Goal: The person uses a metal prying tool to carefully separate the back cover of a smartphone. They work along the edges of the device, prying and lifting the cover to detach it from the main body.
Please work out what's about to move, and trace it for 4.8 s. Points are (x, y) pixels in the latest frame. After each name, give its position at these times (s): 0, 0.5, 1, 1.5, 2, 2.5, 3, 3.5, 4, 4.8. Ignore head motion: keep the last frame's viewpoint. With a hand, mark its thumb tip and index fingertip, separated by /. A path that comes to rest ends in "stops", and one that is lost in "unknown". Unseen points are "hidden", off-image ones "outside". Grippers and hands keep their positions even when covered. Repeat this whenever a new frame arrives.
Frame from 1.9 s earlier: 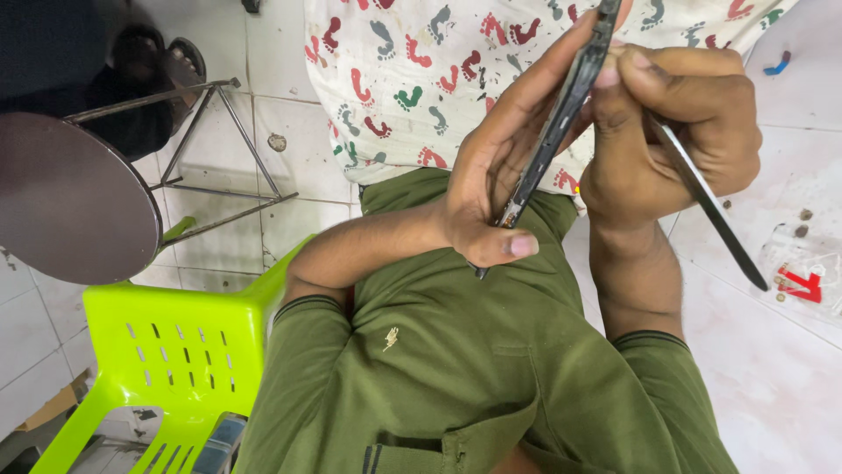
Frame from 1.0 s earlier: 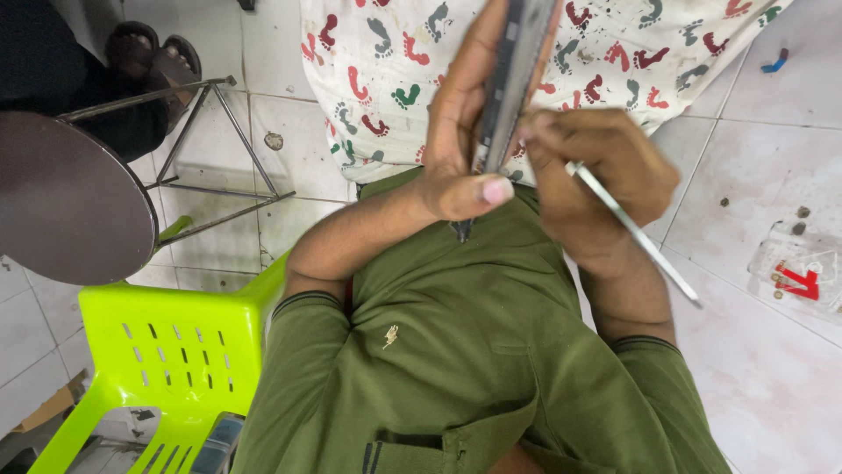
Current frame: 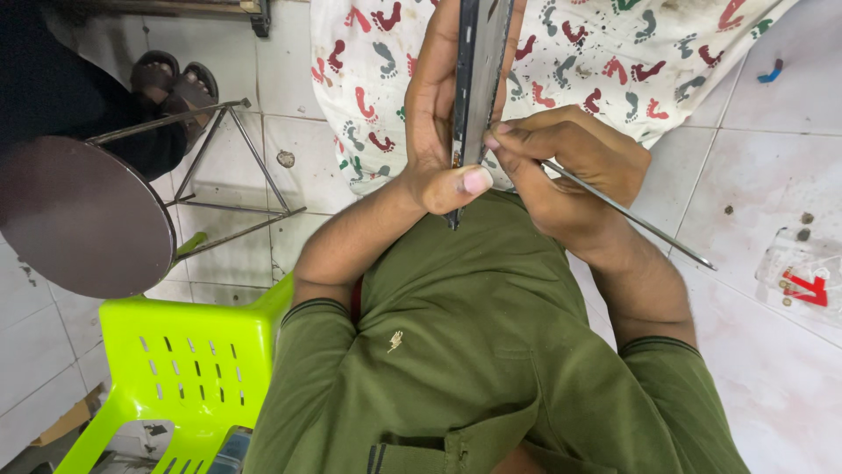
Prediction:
smartphone frame: (479, 79) (510, 101) (441, 90) (466, 117) (536, 133) (528, 86) (530, 93) (513, 96) (527, 110) (514, 86)
metal prying tool: (616, 207) (692, 104) (572, 280) (633, 280) (663, 247) (629, 211) (665, 161) (598, 213) (694, 147) (620, 181)
left hand: (478, 174)/outside (500, 191)/(513, 17) (436, 186)/outside (359, 285)/outside (493, 245)/(565, 5) (521, 179)/outside (507, 163)/outside (507, 156)/(537, 9) (505, 181)/(548, 24) (506, 161)/outside
right hand: (498, 144)/(512, 144) outside/(591, 12) (481, 203)/(491, 197) (549, 246)/(569, 225) (570, 187)/(592, 171) (532, 157)/(549, 150) (554, 117)/(564, 116) (513, 155)/(515, 156) (572, 91)/(579, 94) (518, 158)/(518, 153)

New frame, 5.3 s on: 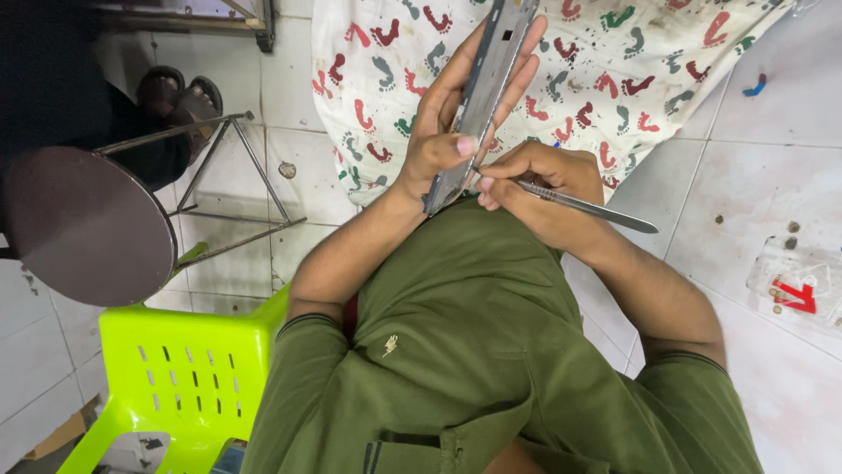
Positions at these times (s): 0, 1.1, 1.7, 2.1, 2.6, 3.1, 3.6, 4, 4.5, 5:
smartphone frame: (485, 92) (469, 124) (459, 123) (463, 130) (480, 123) (498, 133) (410, 108) (361, 116) (434, 218) (435, 138)
metal prying tool: (572, 203) (619, 255) (577, 207) (572, 211) (581, 203) (586, 199) (600, 195) (594, 209) (590, 218) (613, 248)
left hand: (473, 148)/(503, 27) (418, 235)/(510, 25) (461, 193)/(455, 26) (462, 190)/(459, 20) (484, 181)/(479, 25) (503, 181)/(494, 45) (372, 162)/outside (189, 330)/outside (304, 277)/(526, 79) (403, 223)/(534, 54)
right hand: (493, 182)/(490, 178) (589, 193)/(565, 183) (509, 159)/(505, 168) (510, 155)/(500, 159) (521, 152)/(507, 164) (532, 142)/(503, 152) (572, 131)/(518, 136) (550, 150)/(517, 132) (528, 171)/(513, 163) (546, 186)/(516, 179)

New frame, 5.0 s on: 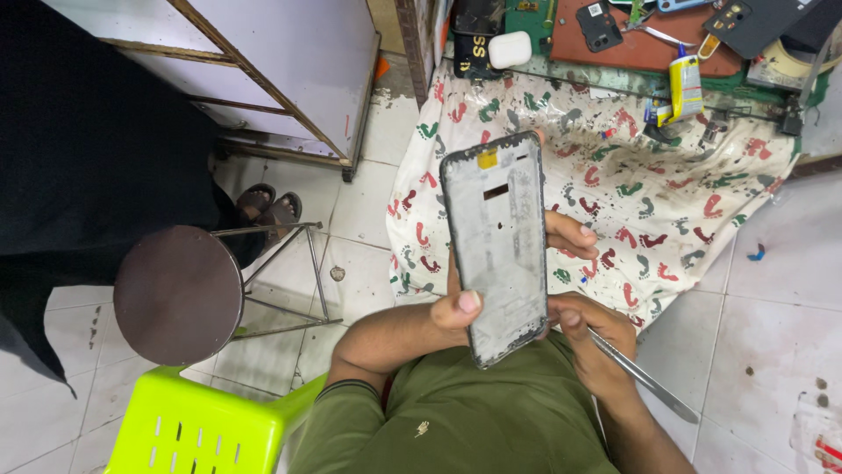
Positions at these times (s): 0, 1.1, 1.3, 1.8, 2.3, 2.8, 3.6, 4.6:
smartphone frame: (499, 250) (499, 259) (499, 261) (520, 265) (510, 271) (524, 279) (527, 279) (528, 287)
metal prying tool: (631, 369) (598, 394) (564, 412) (591, 338) (588, 318) (600, 308) (596, 317) (608, 336)
left hand: (477, 298)/(562, 210) (444, 213)/(497, 199) (443, 218)/(495, 201) (462, 238)/(518, 217) (464, 258)/(516, 230) (474, 261)/(522, 234) (478, 262)/(528, 236) (477, 263)/(527, 245)
right hand: (570, 307)/(544, 301) (599, 301)/(595, 295) (545, 349)/(546, 334) (536, 272)/(528, 242) (529, 264)/(552, 235) (552, 261)/(553, 243) (554, 270)/(553, 254) (562, 285)/(557, 272)

